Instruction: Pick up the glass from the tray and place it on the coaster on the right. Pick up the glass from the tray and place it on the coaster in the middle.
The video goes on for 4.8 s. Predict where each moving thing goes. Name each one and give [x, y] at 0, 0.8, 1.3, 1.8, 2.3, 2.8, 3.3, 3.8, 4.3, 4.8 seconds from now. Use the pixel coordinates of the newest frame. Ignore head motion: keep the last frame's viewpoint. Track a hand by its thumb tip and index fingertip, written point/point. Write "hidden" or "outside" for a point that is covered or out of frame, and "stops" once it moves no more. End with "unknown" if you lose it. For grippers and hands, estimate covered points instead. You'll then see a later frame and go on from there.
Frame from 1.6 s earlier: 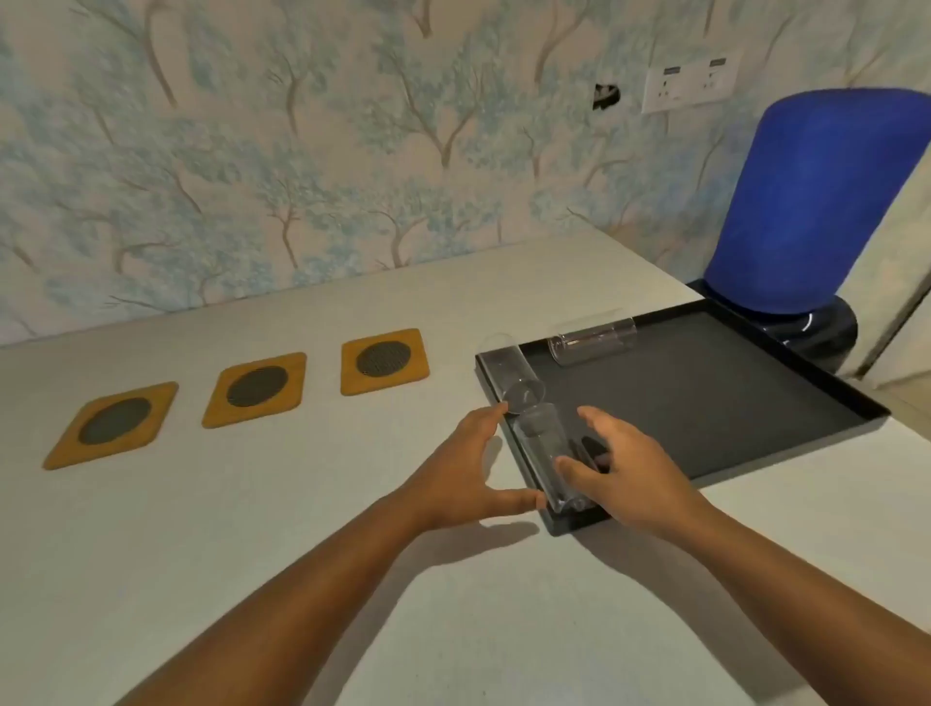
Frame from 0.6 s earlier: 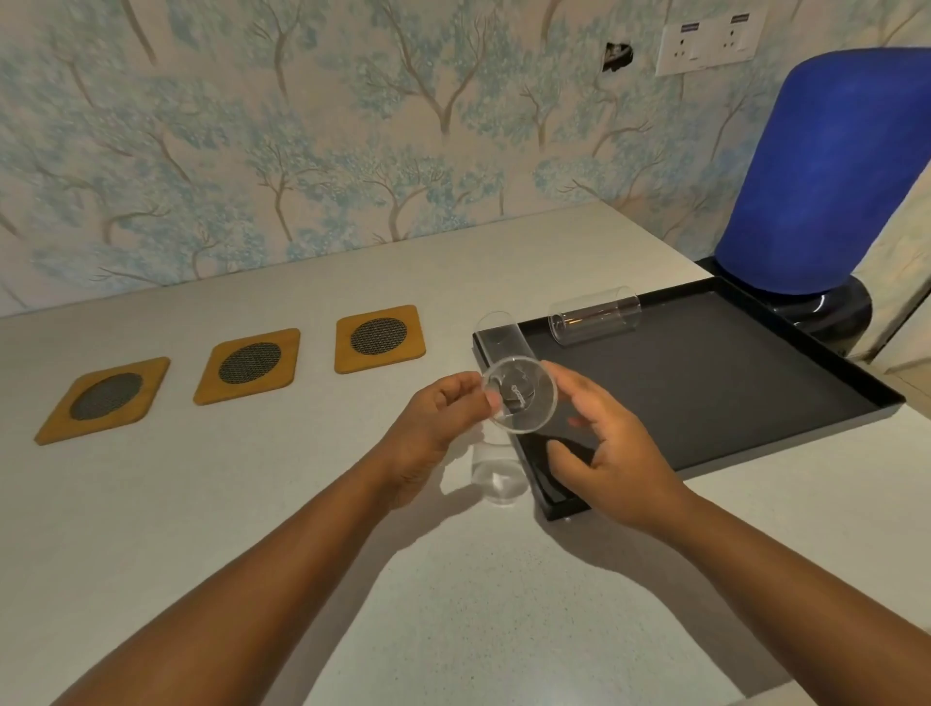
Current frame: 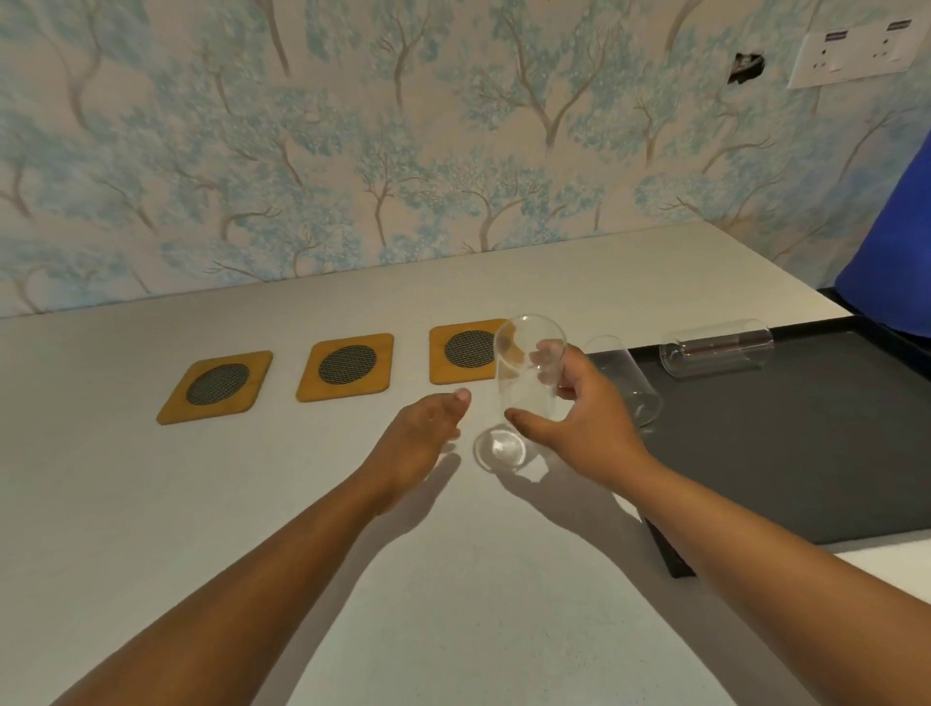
clear drinking glass: [529, 371] [470, 315] stops
clear drinking glass: [623, 380] [623, 380] [623, 380] [623, 380] [623, 380] [623, 380] [619, 380] [646, 367] [610, 353] [422, 375]
left hand: [464, 388]/[471, 401] [437, 375]/[437, 374] [437, 372]/[436, 368] [437, 372]/[437, 369] [437, 373]/[436, 370] [530, 384]/[529, 359] [590, 368]/[584, 329] [603, 376]/[607, 317] [602, 404]/[572, 341] [420, 441]/[407, 377]
right hand: [509, 415]/[530, 349] [451, 336]/[480, 300] [452, 351]/[487, 302] [451, 351]/[489, 306] [453, 341]/[498, 273] [598, 379]/[654, 317] [607, 416]/[641, 397] [646, 402]/[678, 358] [612, 369]/[638, 300] [402, 417]/[423, 367]

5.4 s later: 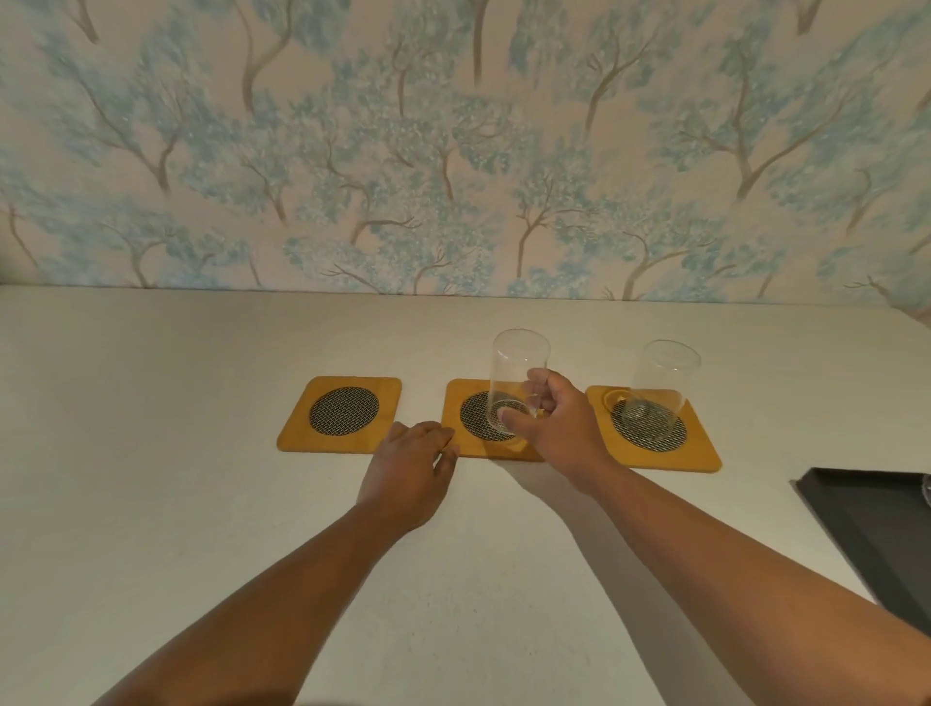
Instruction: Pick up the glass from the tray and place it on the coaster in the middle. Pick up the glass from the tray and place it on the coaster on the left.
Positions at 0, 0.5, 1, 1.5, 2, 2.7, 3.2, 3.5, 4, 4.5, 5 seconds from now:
clear drinking glass: [515, 383] [500, 383] stops
clear drinking glass: [925, 491] [925, 491] [925, 491] [925, 491] [925, 491] [925, 491] outside outside [923, 478] [770, 455] [478, 425]
left hand: [450, 444]/[449, 430] [452, 445]/[450, 431] [453, 445]/[451, 432] [453, 445]/[451, 432] [444, 451]/[445, 436] [841, 525]/[822, 486] [915, 549]/[840, 480] [907, 544]/[834, 479] [911, 549]/[839, 478] [683, 524]/[647, 485] [363, 504]/[353, 465]
right hand: [497, 413]/[526, 375] [483, 410]/[515, 372] [481, 414]/[514, 372] [479, 415]/[515, 372] [513, 434]/[551, 381] outside outside outside outside [820, 520]/[849, 444] [455, 476]/[484, 431]

